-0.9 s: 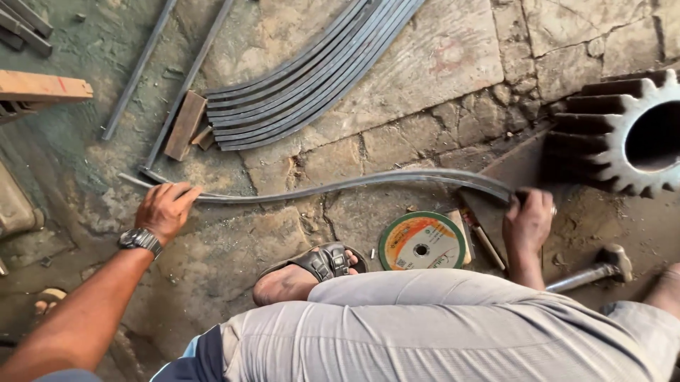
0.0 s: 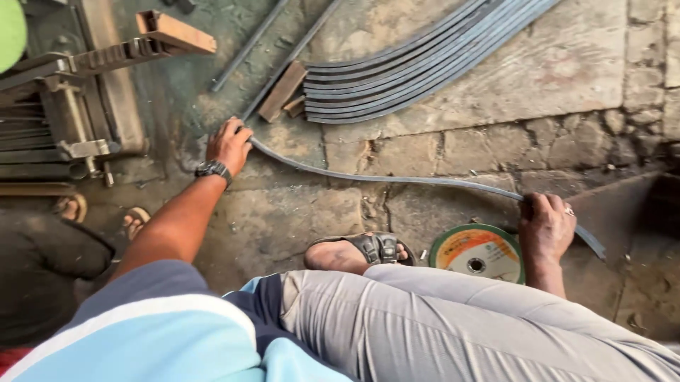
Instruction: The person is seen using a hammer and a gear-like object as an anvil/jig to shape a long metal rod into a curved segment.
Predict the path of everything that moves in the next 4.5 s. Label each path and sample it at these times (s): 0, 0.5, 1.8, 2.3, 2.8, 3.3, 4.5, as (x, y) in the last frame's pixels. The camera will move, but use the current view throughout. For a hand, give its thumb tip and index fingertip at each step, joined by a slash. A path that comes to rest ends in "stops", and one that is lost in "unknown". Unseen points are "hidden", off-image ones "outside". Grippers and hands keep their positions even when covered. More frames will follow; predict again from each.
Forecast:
long curved metal rod: (409, 180) (414, 184) (399, 191) (417, 186) (404, 215) (414, 220) (640, 251)
left hand: (250, 147)/(251, 135) (288, 175)/(300, 166) (308, 182)/(314, 178) (315, 174)/(320, 172) (393, 223)/(401, 211) (476, 224)/(477, 223) outside/(677, 262)
right hand: (520, 205)/(524, 202) (511, 201)/(511, 196) (488, 204)/(485, 202) (496, 197)/(493, 196) (598, 347)/(635, 350) (619, 365)/(660, 379) outside

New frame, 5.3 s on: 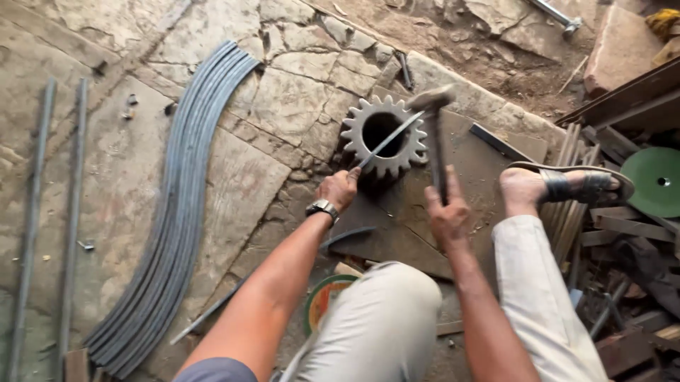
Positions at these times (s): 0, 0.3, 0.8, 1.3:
long curved metal rod: (327, 202) (326, 200) (316, 206) outside
metal-handled hammer: (437, 146) (555, 106) (446, 190) (420, 211)
left hand: (358, 167)/(349, 179) (356, 166)/(346, 180) (346, 174)/(337, 182) (275, 285)/(272, 307)
right hand: (426, 184)/(447, 160) (484, 167)/(518, 141) (439, 211)/(456, 191) (364, 222)/(353, 200)

